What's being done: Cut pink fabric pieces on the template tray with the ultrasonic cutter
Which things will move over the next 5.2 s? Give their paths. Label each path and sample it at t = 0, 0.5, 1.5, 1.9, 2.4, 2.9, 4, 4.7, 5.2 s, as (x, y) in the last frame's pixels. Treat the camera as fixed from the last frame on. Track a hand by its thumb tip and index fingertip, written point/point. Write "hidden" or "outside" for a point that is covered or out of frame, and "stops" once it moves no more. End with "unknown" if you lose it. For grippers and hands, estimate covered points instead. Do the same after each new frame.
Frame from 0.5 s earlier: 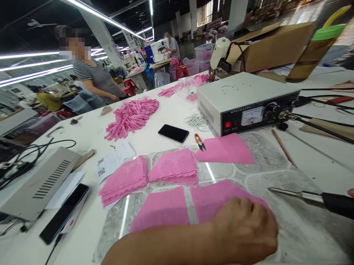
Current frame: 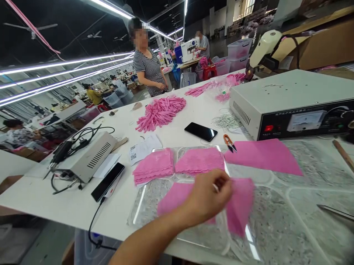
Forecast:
layered pink lace and mesh panel: (239, 205) (192, 205) (185, 204) (155, 153) (157, 161) (151, 164) stops
layered pink lace and mesh panel: (177, 200) (183, 202) (198, 207) (164, 153) hidden hidden hidden hidden hidden
pink lace piece: hidden hidden hidden hidden hidden (193, 160) (180, 215) (187, 209) (187, 209)
left hand: (230, 184)/(231, 187) (164, 201)/(166, 205) (159, 212)/(164, 212) (134, 157)/(137, 160) (159, 171)/(161, 170) (175, 166)/(176, 172) (154, 205)/(154, 210) (178, 168)/(179, 173) (182, 164)/(185, 166)

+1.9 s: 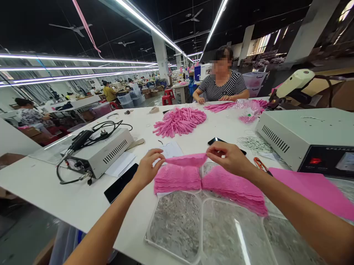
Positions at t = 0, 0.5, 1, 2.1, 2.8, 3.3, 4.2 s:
layered pink lace and mesh panel: (186, 160) (184, 168) (176, 170) stops
pink lace piece: hidden hidden (223, 176) (212, 239) (220, 232) stops
pink lace piece: hidden hidden hidden hidden (218, 179) (222, 179) (285, 183)
left hand: (164, 160)/(165, 163) (187, 181)/(188, 180) (204, 178)/(205, 186) (182, 220)/(181, 226) (206, 181)/(206, 188) (214, 178)/(216, 181) (249, 193)/(251, 188)
right hand: (205, 153)/(208, 158) (218, 182)/(220, 182) (223, 182)/(229, 187) (247, 213)/(248, 219) (222, 183)/(224, 189) (217, 180)/(217, 172) (325, 184)/(324, 193)

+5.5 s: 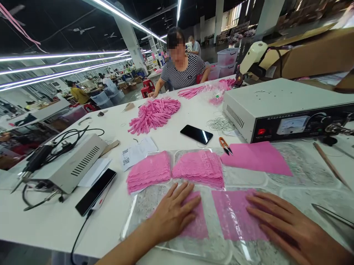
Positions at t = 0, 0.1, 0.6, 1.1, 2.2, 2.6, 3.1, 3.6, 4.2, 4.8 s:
sheer pink mesh piece: hidden hidden (252, 152) (252, 152) (252, 152) (252, 151) (251, 151) (240, 150) (222, 187) (250, 215)
left hand: (193, 215)/(199, 200) (193, 205)/(200, 196) (228, 164)/(227, 157) (229, 160)/(229, 154) (230, 157)/(229, 152) (230, 155)/(229, 151) (230, 151)/(228, 148) (232, 146)/(230, 145) (233, 150)/(230, 154) (277, 209)/(279, 214)
right hand: (264, 225)/(245, 208) (266, 215)/(250, 200) (232, 162)/(233, 159) (234, 162)/(236, 161) (236, 158)/(236, 158) (234, 158)/(235, 158) (235, 157)/(236, 157) (245, 154)/(245, 150) (225, 206)/(226, 216) (288, 224)/(292, 232)

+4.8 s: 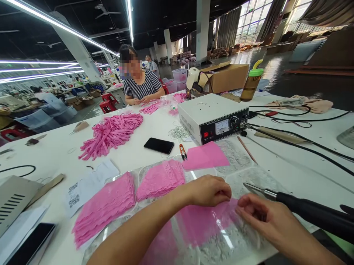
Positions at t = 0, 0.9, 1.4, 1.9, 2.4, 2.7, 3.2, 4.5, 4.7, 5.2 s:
sheer pink mesh piece: (206, 156) (206, 156) (206, 156) (206, 156) (206, 153) (206, 153) (205, 153) (130, 232) (129, 232) (135, 237)
left hand: (226, 200)/(228, 204) (200, 210)/(204, 207) (190, 171)/(189, 166) (190, 171)/(190, 167) (190, 173)/(189, 168) (191, 171)/(190, 165) (192, 166)/(194, 161) (156, 198)/(153, 204) (152, 200)/(150, 209) (149, 196)/(148, 200)

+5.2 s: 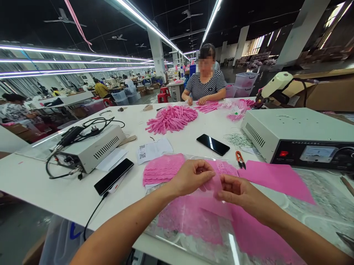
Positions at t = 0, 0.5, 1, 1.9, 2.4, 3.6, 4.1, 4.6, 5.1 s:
black handheld ultrasonic cutter: (346, 240) (346, 240) (346, 240) (346, 240) (346, 240) (346, 240) outside outside outside
sheer pink mesh piece: (215, 193) (207, 179) (187, 202) (190, 191) (187, 207) (216, 200) stops
left hand: (217, 173)/(212, 176) (192, 161)/(190, 164) (166, 210)/(166, 212) (172, 184)/(170, 187) (163, 211)/(165, 216) (198, 212)/(211, 214) (280, 244)/(298, 233) (281, 253)/(307, 248) (304, 239)/(323, 246)
right hand: (215, 191)/(218, 194) (219, 186)/(221, 192) (217, 223)/(208, 230) (212, 198)/(207, 202) (219, 226)/(207, 234) outside outside unknown

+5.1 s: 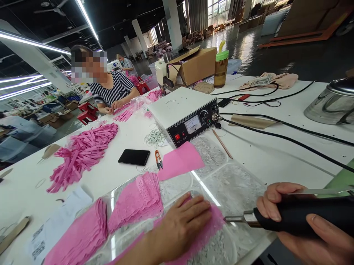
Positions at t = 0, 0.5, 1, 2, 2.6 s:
black handheld ultrasonic cutter: (307, 216) (314, 214) (318, 212) (331, 209) (318, 218)
left hand: (202, 225)/(213, 217) (207, 206)/(212, 210) (215, 209)/(219, 212) (211, 220)/(223, 219) (212, 223)/(222, 221)
right hand: (314, 209)/(285, 197) (314, 204)/(287, 197) (315, 205)/(286, 197) (323, 209)/(293, 194) (329, 217)/(304, 201)

